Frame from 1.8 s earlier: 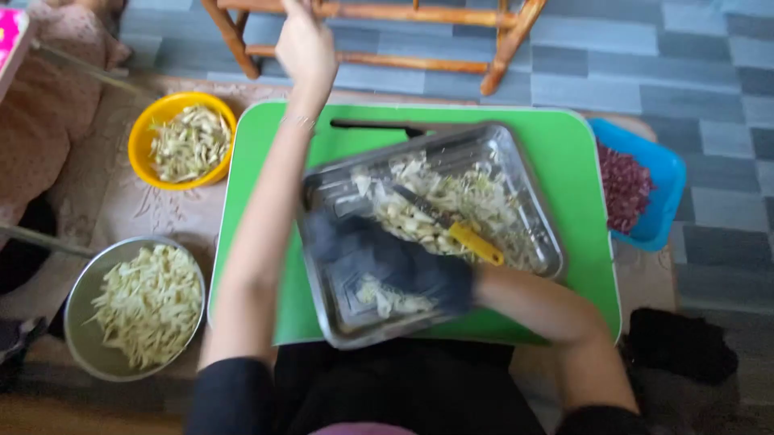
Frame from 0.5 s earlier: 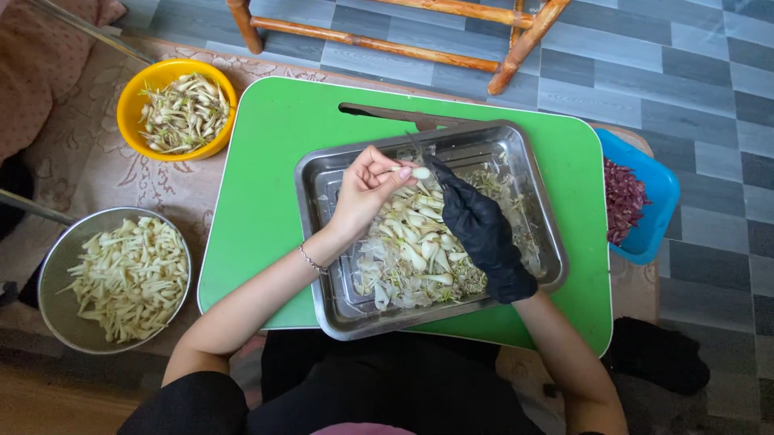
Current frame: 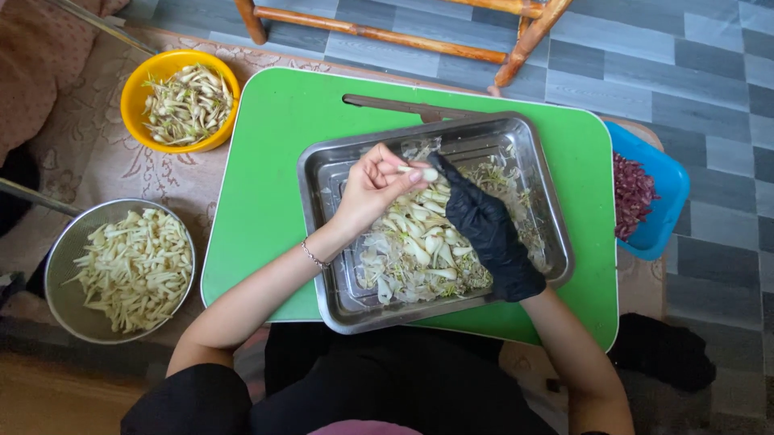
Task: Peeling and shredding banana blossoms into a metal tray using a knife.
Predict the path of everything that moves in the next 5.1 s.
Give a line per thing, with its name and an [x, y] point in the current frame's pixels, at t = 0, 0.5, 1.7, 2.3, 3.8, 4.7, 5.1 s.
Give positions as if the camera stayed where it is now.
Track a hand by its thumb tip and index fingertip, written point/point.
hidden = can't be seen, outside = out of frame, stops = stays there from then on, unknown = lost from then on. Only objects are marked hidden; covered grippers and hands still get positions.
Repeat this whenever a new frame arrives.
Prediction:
small knife with yellow handle: [440, 179] [434, 182] [438, 190] [442, 191] [436, 196] stops
plump pale vegetable bulb: [424, 174] [414, 176] [410, 182] [417, 181] [420, 191] hidden hidden
left hand: [421, 172]/[409, 166] [418, 176]/[404, 169] [420, 190]/[417, 168] [424, 183]/[424, 164] [425, 196]/[429, 178] [419, 195]/[424, 185] [426, 203]/[427, 193]
right hand: [466, 184]/[452, 179] [467, 182]/[447, 169] [470, 197]/[454, 186] [468, 194]/[445, 174] [461, 197]/[441, 183] stops

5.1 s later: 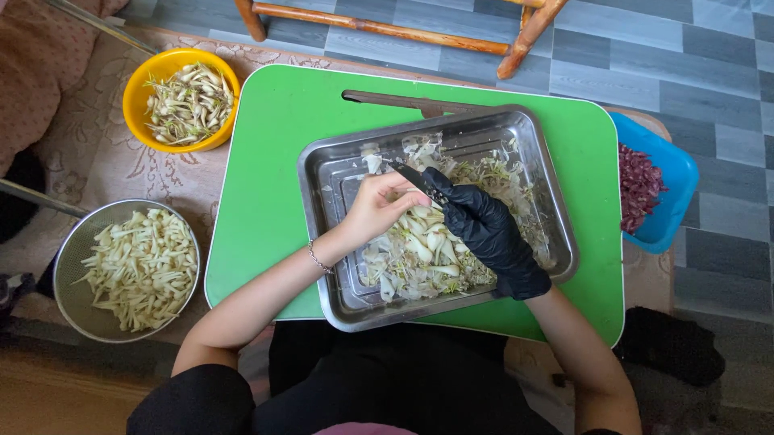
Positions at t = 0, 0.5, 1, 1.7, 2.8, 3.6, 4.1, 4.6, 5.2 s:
left hand: [428, 199]/[429, 189] [431, 192]/[440, 190] [427, 197]/[430, 200] [429, 196]/[426, 203] [428, 199]/[416, 211] [425, 196]/[422, 208] [426, 196]/[420, 208] [428, 195]/[432, 198] [424, 191]/[418, 205]
right hand: [466, 196]/[449, 185] [470, 192]/[447, 169] [467, 190]/[446, 169] [471, 193]/[451, 175] [471, 193]/[453, 179] [461, 192]/[440, 168] [466, 190]/[446, 171] [471, 185]/[454, 172] [470, 182]/[458, 175]

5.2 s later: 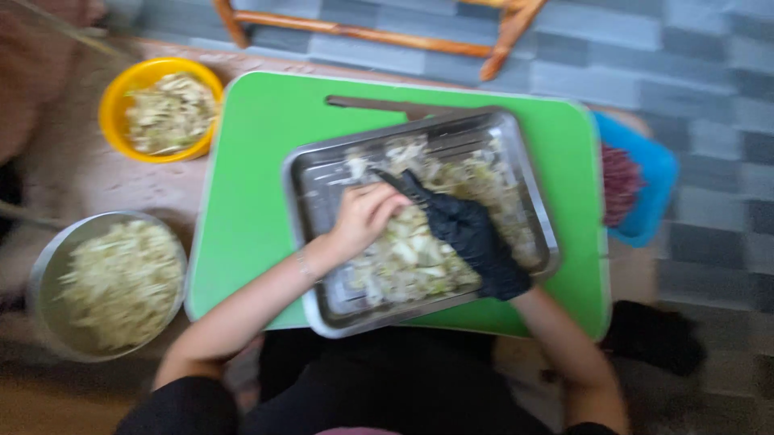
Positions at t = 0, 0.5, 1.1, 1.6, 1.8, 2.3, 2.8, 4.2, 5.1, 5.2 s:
small knife with yellow handle: [417, 199] [422, 198] [415, 198] [418, 197] [415, 194] [446, 188] [440, 189] [419, 201] [416, 207] [418, 207]
plump pale vegetable bulb: [409, 196] [407, 197] [406, 197] [405, 197] [405, 198] [404, 192] [404, 183] [391, 180] stops
left hand: [406, 196]/[401, 209] [404, 198]/[410, 204] [403, 195]/[407, 204] [402, 199]/[400, 213] [402, 203]/[405, 213] [409, 200]/[413, 189] [409, 193]/[409, 176] [396, 185]/[383, 166] [399, 190]/[394, 162] [399, 191]/[394, 163]
right hand: [452, 186]/[439, 178] [454, 189]/[446, 186] [458, 186]/[454, 186] [462, 184]/[462, 188] [461, 182]/[462, 187] [465, 191]/[436, 170] [454, 186]/[428, 172] [439, 198]/[432, 223] [444, 211]/[420, 211] [441, 213]/[422, 216]

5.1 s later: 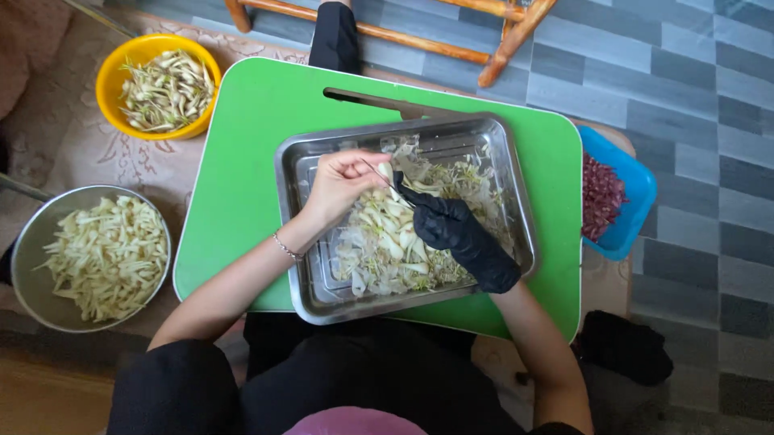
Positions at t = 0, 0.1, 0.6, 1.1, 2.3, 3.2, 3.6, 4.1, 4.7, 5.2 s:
small knife with yellow handle: [404, 199] [405, 200] [405, 201] [409, 202] [409, 201] [409, 199] [425, 191] [411, 194] stops
plump pale vegetable bulb: [385, 170] [385, 172] [383, 173] [385, 175] [386, 174] [396, 182] [400, 179] [398, 186] stops
left hand: [388, 181]/[386, 154] [388, 182]/[386, 155] [386, 185]/[379, 165] [390, 186]/[382, 166] [391, 185]/[388, 164] [402, 201]/[401, 179] [402, 188]/[406, 175] [396, 188]/[403, 185] [395, 190]/[398, 193] [403, 194]/[400, 186]
right hand: [430, 206]/[407, 204] [427, 207]/[408, 209] [434, 190]/[416, 209] [425, 196]/[404, 208] [437, 202]/[411, 200] [405, 215]/[409, 175] [441, 192]/[417, 173] [419, 199]/[406, 177] [410, 200]/[407, 179] [416, 190]/[412, 165]

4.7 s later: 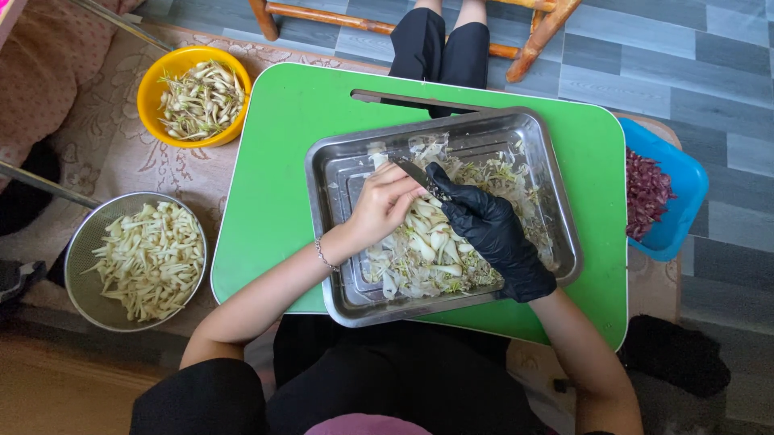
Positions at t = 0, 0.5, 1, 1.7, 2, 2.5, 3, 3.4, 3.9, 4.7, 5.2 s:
small knife with yellow handle: [439, 195] [441, 194] [445, 186] [435, 195] [446, 184] [435, 195] [484, 164] [515, 141] stops
plump pale vegetable bulb: [424, 193] [426, 190] [428, 187] [426, 185] [426, 184] [411, 173] [395, 161] hidden hidden hidden hidden
left hand: [422, 189]/[425, 192] [431, 193]/[428, 185] [434, 192]/[426, 180] [425, 189]/[408, 188] [431, 192]/[420, 183] [426, 192]/[414, 189] [407, 163]/[406, 155] [16, 168]/[35, 196] [144, 239]/[136, 263] [433, 176]/[431, 180] [442, 172]/[445, 163]
right hand: [438, 199]/[435, 178] [445, 189]/[440, 163] [449, 198]/[441, 178] [424, 211]/[426, 177] [456, 198]/[450, 192] [470, 193]/[458, 177] [491, 187]/[478, 161] [508, 181]/[511, 149] [507, 176]/[509, 152] [524, 189]/[509, 154] [503, 185]/[510, 154]

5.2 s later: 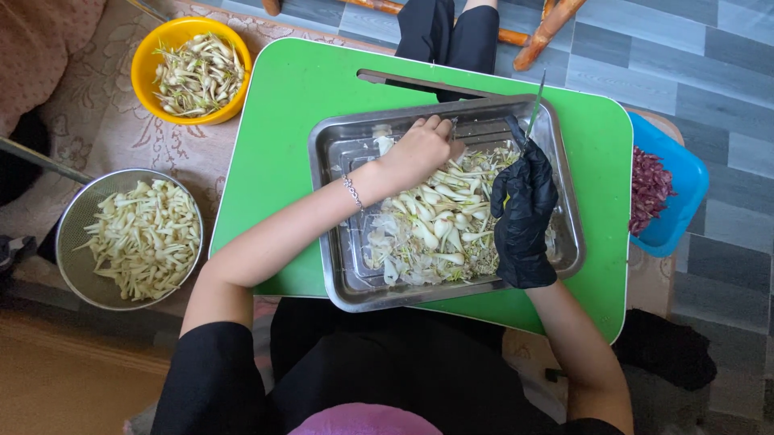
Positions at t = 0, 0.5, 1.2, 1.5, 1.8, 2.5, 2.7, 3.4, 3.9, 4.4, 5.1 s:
small knife with yellow handle: [527, 134] [527, 134] [488, 156] [454, 158] [454, 157] [452, 162] [452, 161] [454, 164] [462, 168] [452, 178] [447, 182]
slender pale vegetable shoot: hidden hidden [450, 150] [438, 155] [430, 160] [437, 168] [438, 172] [440, 175] [436, 169] stops
left hand: [447, 160]/[449, 151] [443, 157]/[457, 144] [444, 162]/[460, 143] [440, 160]/[447, 152] [439, 162]/[444, 156] [441, 169]/[445, 166] [442, 172]/[446, 170] [449, 184]/[449, 173] [446, 177]/[446, 168] [446, 176]/[442, 167] [427, 145]/[443, 173]
right hand: [510, 176]/[519, 144] [511, 173]/[517, 141] [506, 170]/[489, 151] [464, 184]/[457, 161] [474, 189]/[457, 166] [480, 186]/[456, 167] [470, 190]/[458, 168] [479, 189]/[462, 189] [470, 187]/[459, 160] [471, 181]/[450, 195] [462, 199]/[442, 179]

